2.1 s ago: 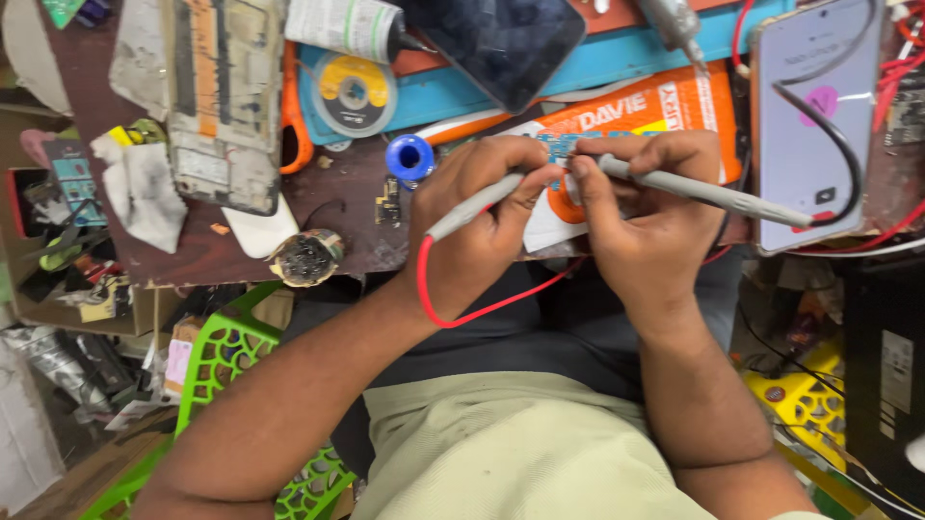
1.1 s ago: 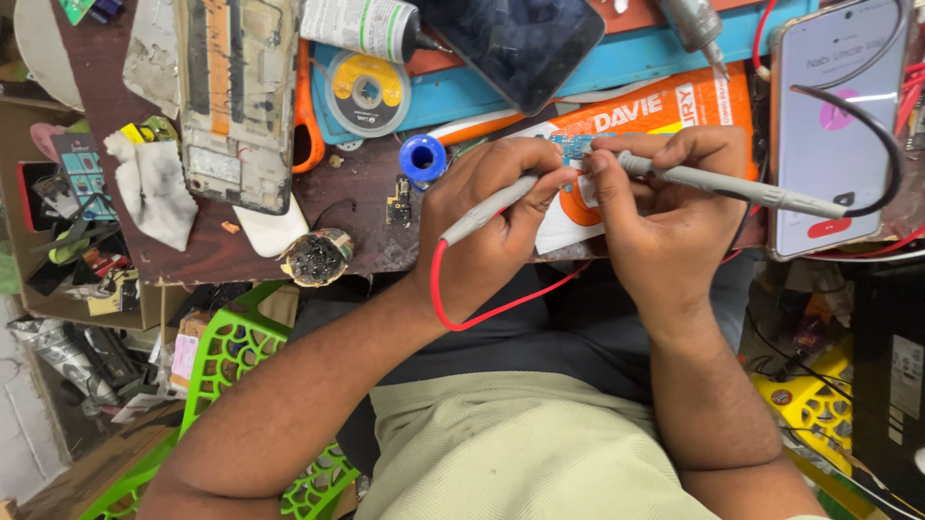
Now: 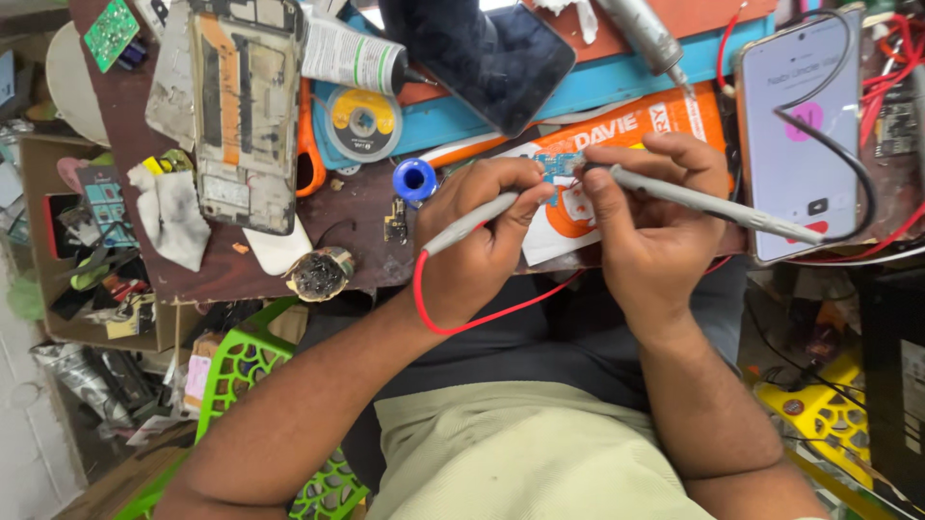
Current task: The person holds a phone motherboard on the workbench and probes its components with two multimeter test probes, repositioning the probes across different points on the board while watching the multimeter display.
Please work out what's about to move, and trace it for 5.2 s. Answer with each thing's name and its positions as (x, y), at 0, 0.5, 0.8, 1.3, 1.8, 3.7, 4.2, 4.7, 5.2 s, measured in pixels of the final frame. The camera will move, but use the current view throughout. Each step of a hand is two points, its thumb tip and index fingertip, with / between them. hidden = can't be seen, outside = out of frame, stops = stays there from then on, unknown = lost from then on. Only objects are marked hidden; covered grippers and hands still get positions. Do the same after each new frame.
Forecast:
grey test probe with red lead: (474, 220) (437, 241) (454, 237) (437, 224) (431, 215) (506, 200) (511, 199) (512, 191) (521, 191)
grey test probe with black lead: (705, 204) (733, 188) (699, 208) (683, 239) (672, 244) (508, 189) (513, 188) stops
black and orange digital multimeter: outside outside outside outside outside outside outside outside (633, 25)
left hand: (549, 188)/(528, 176) (494, 193)/(460, 160) (512, 192)/(473, 163) (519, 191)/(503, 173) (513, 195)/(499, 180) (531, 223)/(519, 192) (535, 221)/(522, 189) (534, 217)/(521, 185) (538, 215)/(526, 180)
right hand: (597, 171)/(646, 145) (676, 156)/(702, 130) (642, 172)/(663, 136) (597, 196)/(598, 179) (567, 194)/(581, 186) (867, 19)/outside unknown

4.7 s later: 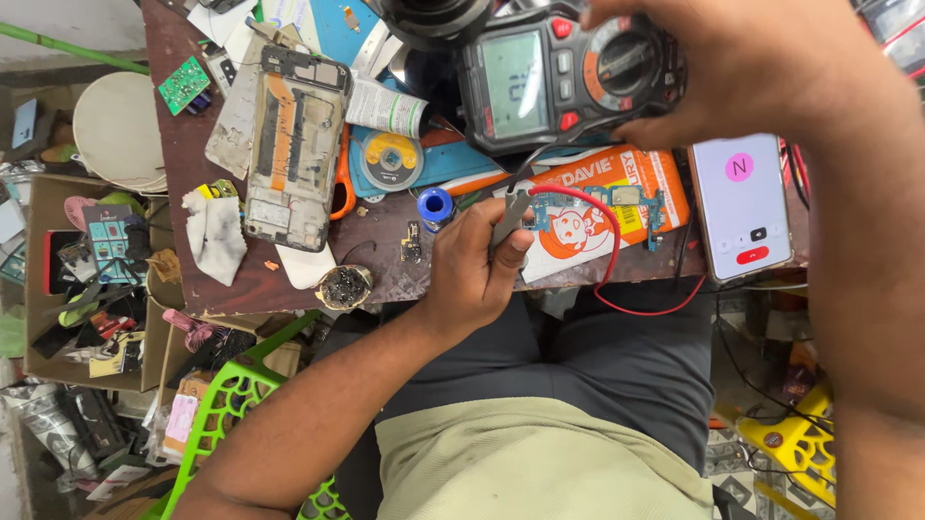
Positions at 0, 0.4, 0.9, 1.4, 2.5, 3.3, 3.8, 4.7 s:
grey test probe with red lead: (512, 217) (520, 217) (518, 208) (518, 211) (511, 208) (563, 383) (471, 265) (484, 283)
grey test probe with black lead: (510, 208) (514, 211) (512, 203) (512, 206) (507, 202) (700, 312) (643, 257) (617, 278)
black and orange digital multimeter: (707, 66) (604, 87) (538, 96) (543, 96) (568, 66) (556, 82) stops
left hand: (531, 237)/(519, 213) (535, 235)/(524, 209) (532, 231)/(521, 205) (536, 235)/(522, 206) (530, 232)/(514, 201) (571, 340)/(561, 299) (533, 229)/(517, 201) (522, 232)/(522, 216)

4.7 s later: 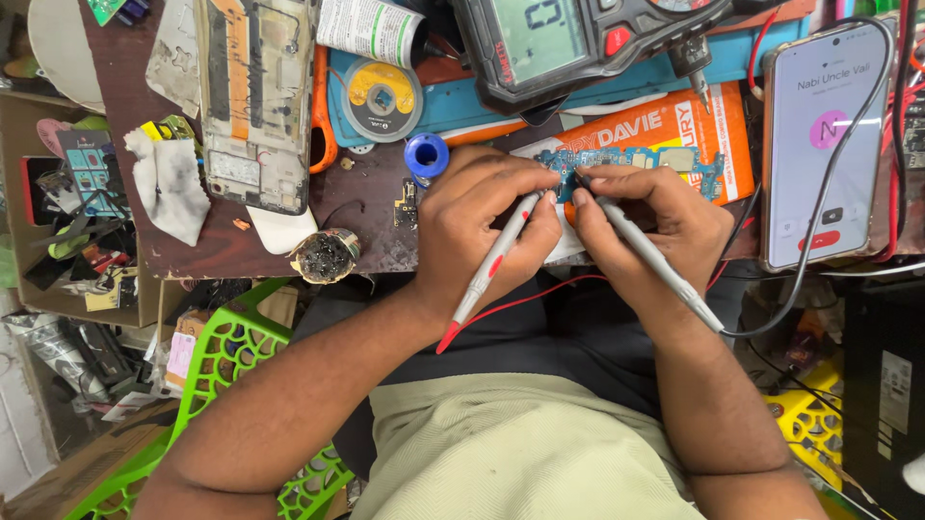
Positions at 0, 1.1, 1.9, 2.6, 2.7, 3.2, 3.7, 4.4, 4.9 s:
grey test probe with red lead: (496, 260) (493, 254) (497, 255) (493, 257) (493, 257) (495, 256) (473, 257) (449, 263) (446, 258)
grey test probe with black lead: (653, 260) (642, 251) (637, 250) (646, 256) (646, 255) (640, 259) (680, 257) (689, 277) (671, 280)
left hand: (544, 201)/(546, 182) (544, 199)/(546, 178) (547, 200)/(547, 178) (544, 202)/(547, 180) (544, 203)/(547, 181) (546, 201)/(548, 179) (537, 200)/(538, 182) (517, 215)/(515, 203) (515, 213)/(517, 194)
right hand: (582, 193)/(600, 185) (570, 188)/(589, 170) (571, 185)/(588, 169) (576, 186)/(592, 175) (575, 188)/(592, 176) (570, 194)/(586, 178) (599, 187)/(614, 176) (587, 233)/(597, 221) (569, 234)/(589, 227)

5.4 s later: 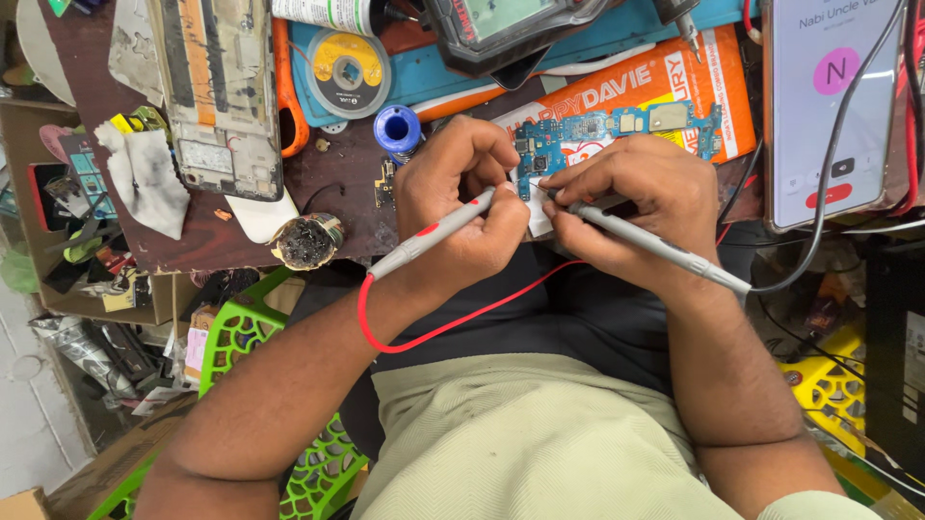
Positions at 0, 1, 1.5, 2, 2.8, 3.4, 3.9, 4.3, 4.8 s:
grey test probe with red lead: (434, 233) (436, 231) (439, 227) (447, 224) (479, 247) (491, 258) stops
grey test probe with black lead: (656, 247) (646, 249) (638, 251) (641, 251) (689, 245) (712, 230) (706, 234) stops
left hand: (502, 185)/(502, 160) (505, 182)/(504, 155) (508, 181)/(506, 152) (509, 177)/(509, 150) (543, 186)/(537, 169) (548, 213)/(551, 202) stops
right hand: (557, 205)/(572, 195) (553, 207)/(567, 194) (551, 210)/(564, 195) (549, 210)/(565, 193) (597, 180)/(617, 178) (600, 188)/(618, 183) (597, 190)/(613, 186) stops

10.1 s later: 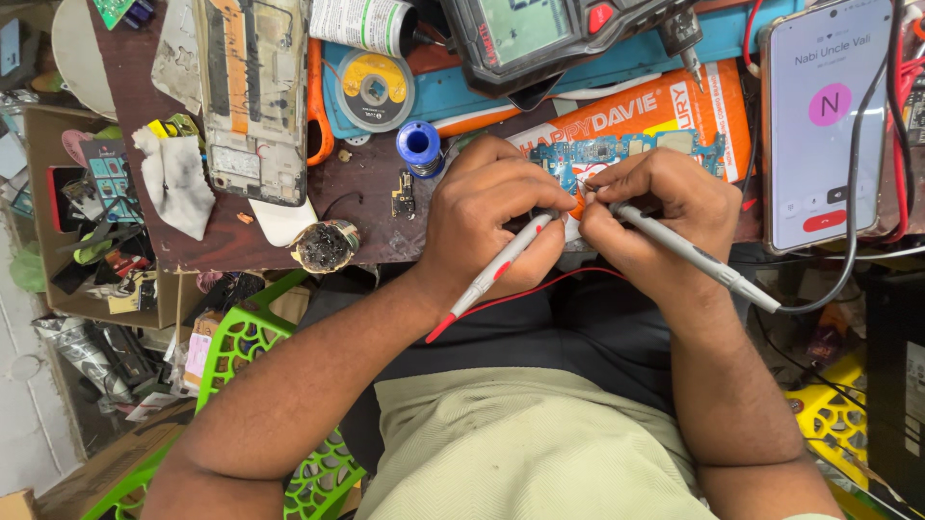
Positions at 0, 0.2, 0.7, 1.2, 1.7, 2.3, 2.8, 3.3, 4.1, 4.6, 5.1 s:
grey test probe with red lead: (500, 264) (500, 264) (487, 266) (492, 265) (496, 269) (499, 268) (502, 268) (500, 265) (475, 254) (523, 195) (529, 183)
grey test probe with black lead: (692, 256) (729, 272) (758, 264) (733, 262) (731, 264) (731, 263) (730, 261) (713, 285) (703, 264) (704, 265) (712, 268)
left hand: (556, 223)/(562, 206) (557, 221)/(562, 206) (550, 216)/(554, 207) (553, 218)/(558, 207) (552, 220)/(560, 209) (551, 216)/(561, 208) (552, 217)/(563, 207) (554, 215)/(560, 204) (539, 206)/(525, 193) (584, 210)/(578, 154) (590, 195)/(580, 151)
right hand: (597, 199)/(618, 198) (630, 195)/(659, 201) (688, 173)/(707, 179) (674, 172)/(690, 180) (672, 171)/(691, 178) (673, 170)/(688, 181) (674, 170)/(689, 181) (618, 207)/(648, 207) (626, 209)/(634, 196) stops

